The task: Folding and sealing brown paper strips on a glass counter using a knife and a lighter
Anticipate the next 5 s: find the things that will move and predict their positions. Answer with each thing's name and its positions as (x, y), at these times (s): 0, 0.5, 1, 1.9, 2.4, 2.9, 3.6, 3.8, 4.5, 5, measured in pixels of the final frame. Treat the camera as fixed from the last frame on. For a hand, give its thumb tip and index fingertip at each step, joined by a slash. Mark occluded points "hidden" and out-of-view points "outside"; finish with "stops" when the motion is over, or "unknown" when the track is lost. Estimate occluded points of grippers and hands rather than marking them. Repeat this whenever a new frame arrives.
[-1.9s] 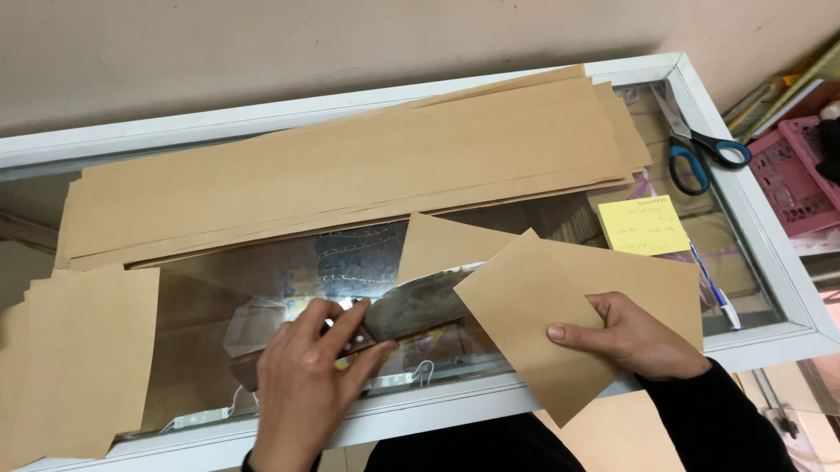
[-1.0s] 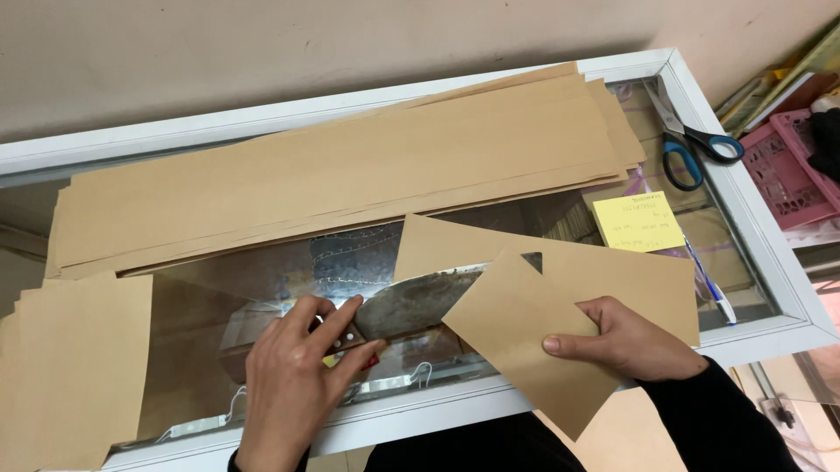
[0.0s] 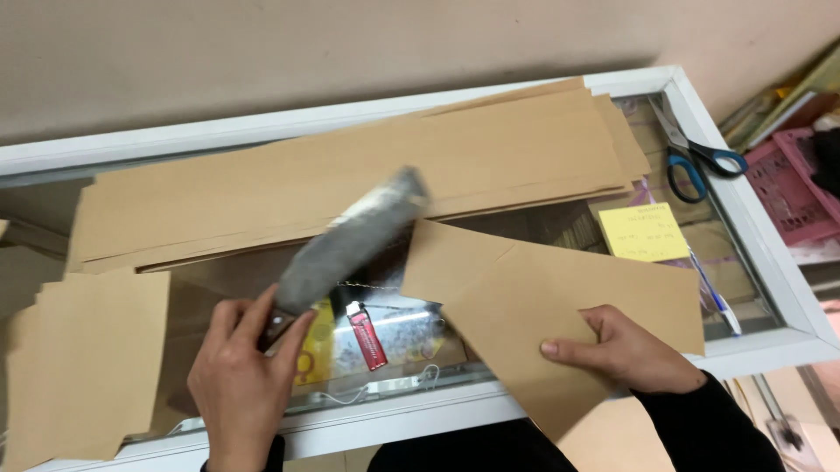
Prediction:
wooden-handled knife: (308, 277) (273, 290) stops
red lighter: (366, 337) (366, 337) (366, 337) (358, 312) (338, 320) stops
folded brown paper piece: (532, 338) (459, 284) (216, 315) (112, 354) stops
short brown paper strip: (577, 278) (577, 278) (577, 278) (534, 278) (529, 243) (450, 293) (429, 308) (459, 318) (483, 314) (487, 312)
left hand: (309, 315)/(277, 286) (319, 340)/(268, 289) (134, 391)/(21, 374) (420, 355)/(413, 327) (470, 345)/(435, 272) (393, 300)/(404, 294) (341, 307)/(328, 282) (384, 339)/(390, 278) (524, 367)/(519, 317) (482, 340)/(480, 299)
right hand: (544, 349)/(529, 348) (468, 295)/(448, 295) (416, 316)/(391, 320) (509, 288)/(530, 223) (541, 256)/(531, 248) (523, 317)/(524, 241) (552, 303)/(560, 312) (548, 308)/(546, 299) (538, 301)/(543, 313) (542, 307)/(548, 315)

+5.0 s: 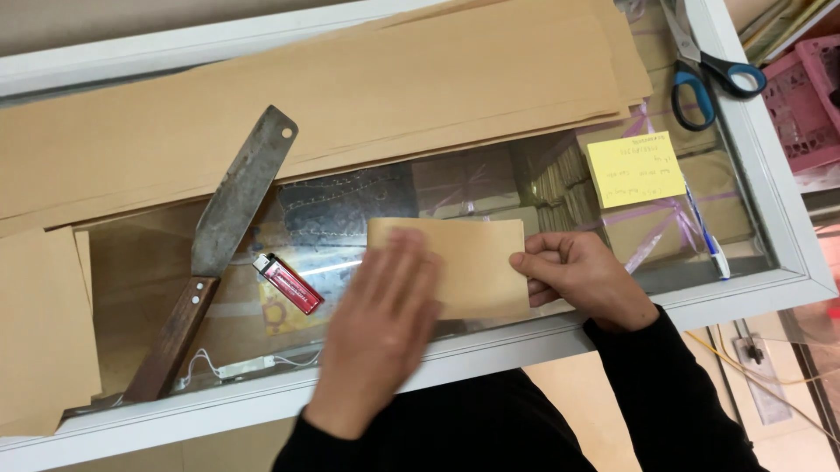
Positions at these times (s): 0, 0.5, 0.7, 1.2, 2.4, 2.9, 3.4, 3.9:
short brown paper strip: (449, 269) (446, 270) (446, 270) (447, 270) (446, 271) (472, 265) (463, 267) (464, 265)
left hand: (440, 302)/(437, 258) (390, 303)/(383, 256) (392, 302)/(385, 255) (393, 301)/(386, 256) (392, 303)/(385, 258) (426, 310)/(405, 255) (429, 317)/(406, 257) (415, 311)/(398, 253)
right hand: (513, 258)/(521, 265) (515, 261)/(524, 266) (515, 260)/(526, 267) (516, 261)/(526, 265) (517, 258)/(529, 264) (539, 249)/(551, 258) (431, 289)/(428, 258) (414, 285)/(411, 259)

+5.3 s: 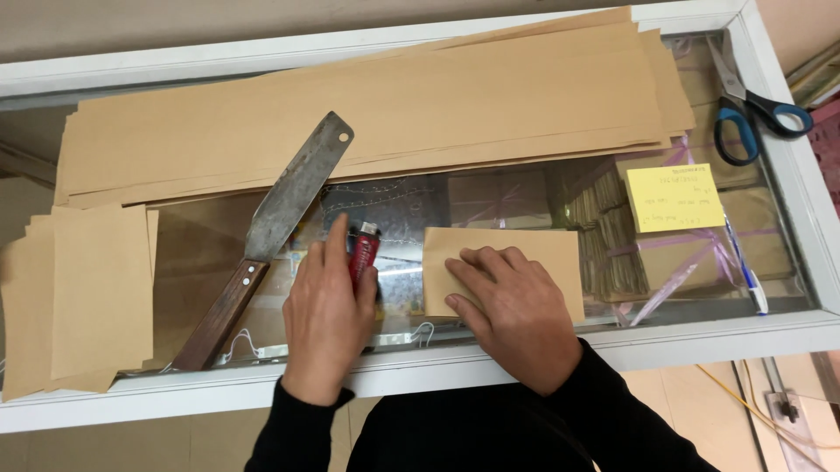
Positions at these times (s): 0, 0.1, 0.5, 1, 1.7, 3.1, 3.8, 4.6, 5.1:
red lighter: (364, 253) (373, 256) (420, 257) (415, 207) (419, 282) hidden (351, 296) stops
short brown paper strip: (503, 273) (503, 273) (503, 273) (503, 273) (503, 273) (491, 261) (496, 236) (478, 252) (412, 265)
left hand: (367, 270)/(342, 217) (373, 273)/(368, 250) (422, 267)/(422, 252) (417, 219)/(414, 201) (420, 292)/(419, 281) (407, 281)/(387, 240) (453, 217)/(418, 189) (432, 212)/(424, 207) (338, 232)/(340, 244)
right hand: (448, 299)/(450, 266) (448, 300)/(450, 265) (446, 299)/(450, 262) (447, 297)/(449, 263) (453, 296)/(448, 262) (495, 268)/(524, 218) (499, 220)/(528, 194) (490, 281)/(485, 240) (426, 285)/(424, 286)

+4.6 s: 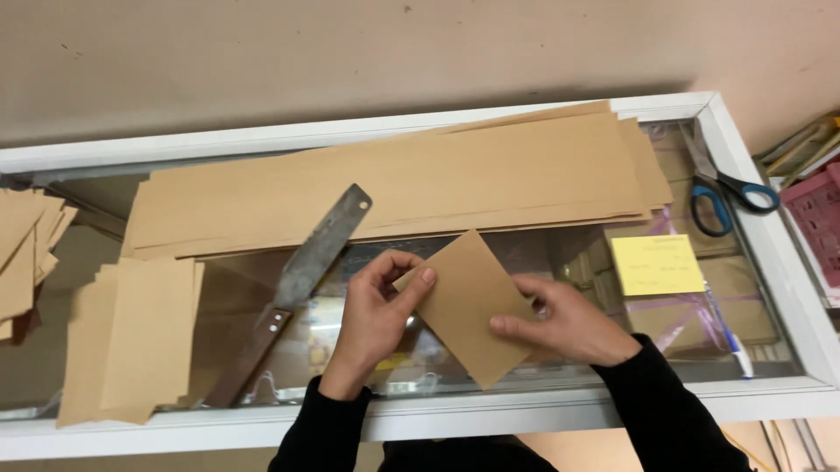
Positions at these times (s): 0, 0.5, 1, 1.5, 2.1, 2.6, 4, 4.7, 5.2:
wooden-handled knife: (291, 292) (291, 292) (287, 289) (286, 301) (362, 324) (357, 324) (358, 330) (417, 303) (415, 304)
short brown paper strip: (472, 308) (418, 318) (475, 286) (533, 277) (556, 293) (553, 296) (549, 301) (513, 317) (518, 318)
left hand: (434, 272)/(427, 267) (354, 287)/(355, 296) (298, 315)/(258, 284) (297, 335)/(256, 290) (365, 351)/(338, 325) (359, 352)/(334, 325) (361, 357)/(336, 329) (416, 328)/(393, 305) (414, 329)/(391, 303)
right hand: (483, 334)/(481, 297) (427, 335)/(427, 337) (479, 297)/(475, 304) (542, 285)/(529, 296) (568, 298)/(554, 309) (569, 303)/(555, 306) (565, 308)/(551, 314) (520, 330)/(514, 338) (526, 329)/(519, 337)

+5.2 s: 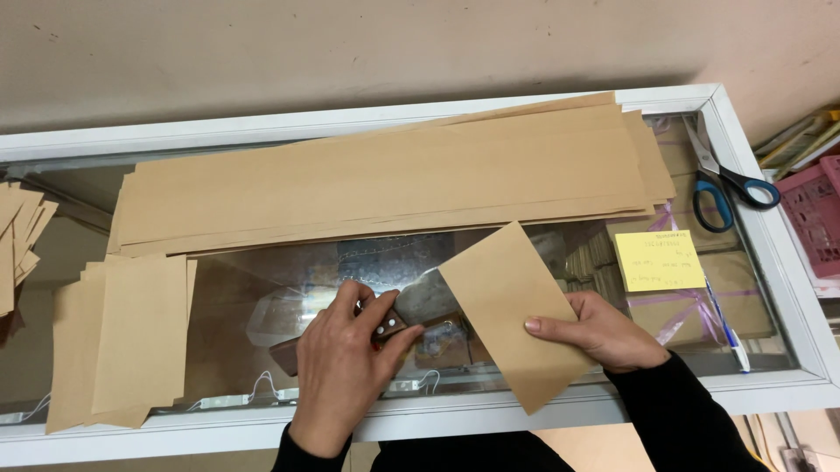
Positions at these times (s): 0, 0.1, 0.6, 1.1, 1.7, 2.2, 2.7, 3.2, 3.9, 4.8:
wooden-handled knife: (419, 302) (414, 304) (380, 321) (415, 310) (405, 312) (393, 309) (408, 308) (385, 304) (267, 300) (165, 439)
short brown paper strip: (521, 315) (522, 317) (526, 320) (518, 326) (510, 328) (520, 331) (507, 342) (519, 347) (512, 319) (319, 287)
left hand: (418, 328)/(395, 301) (414, 331)/(392, 302) (381, 353)/(357, 314) (413, 336)/(391, 301) (406, 339)/(384, 302) (389, 337)/(369, 298) (409, 335)/(390, 296) (380, 332)/(361, 293) (279, 332)/(246, 305) (252, 336)/(219, 288)
right hand: (530, 326)/(521, 332) (531, 327)/(521, 332) (536, 330)/(530, 333) (528, 336)/(514, 335) (521, 340)/(507, 335) (532, 342)/(520, 345) (519, 351)/(508, 354) (528, 355)/(514, 350) (519, 332)/(507, 334) (322, 304)/(321, 321)

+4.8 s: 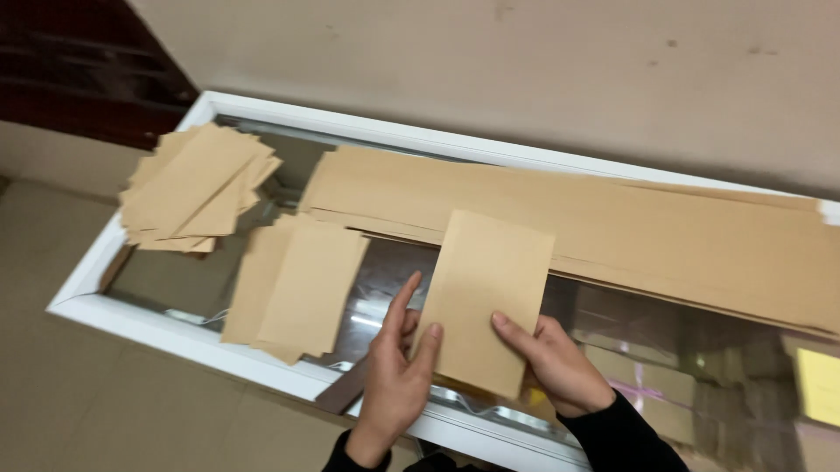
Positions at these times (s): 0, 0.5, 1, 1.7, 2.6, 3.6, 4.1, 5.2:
wooden-handled knife: (345, 389) (345, 389) (423, 310) stops
short brown paper strip: (483, 302) (294, 285) stops
long brown paper strip: (558, 220) (558, 220) (558, 220) (563, 204) (534, 256) (539, 286) (511, 291) (608, 363)
left hand: (436, 326)/(415, 274) (255, 309)/(223, 275) (413, 366)/(391, 308) (392, 362)/(390, 322) (547, 282)/(547, 293) (377, 198)/(368, 192) (481, 226)/(461, 211) (673, 427)/(680, 382)
right hand: (494, 319)/(477, 334) (519, 298)/(499, 291) (613, 261)/(628, 233) (614, 245)/(618, 244) (742, 364)/(778, 333) (807, 410)/(793, 379) (768, 413)/(773, 426) (752, 421)/(762, 450)

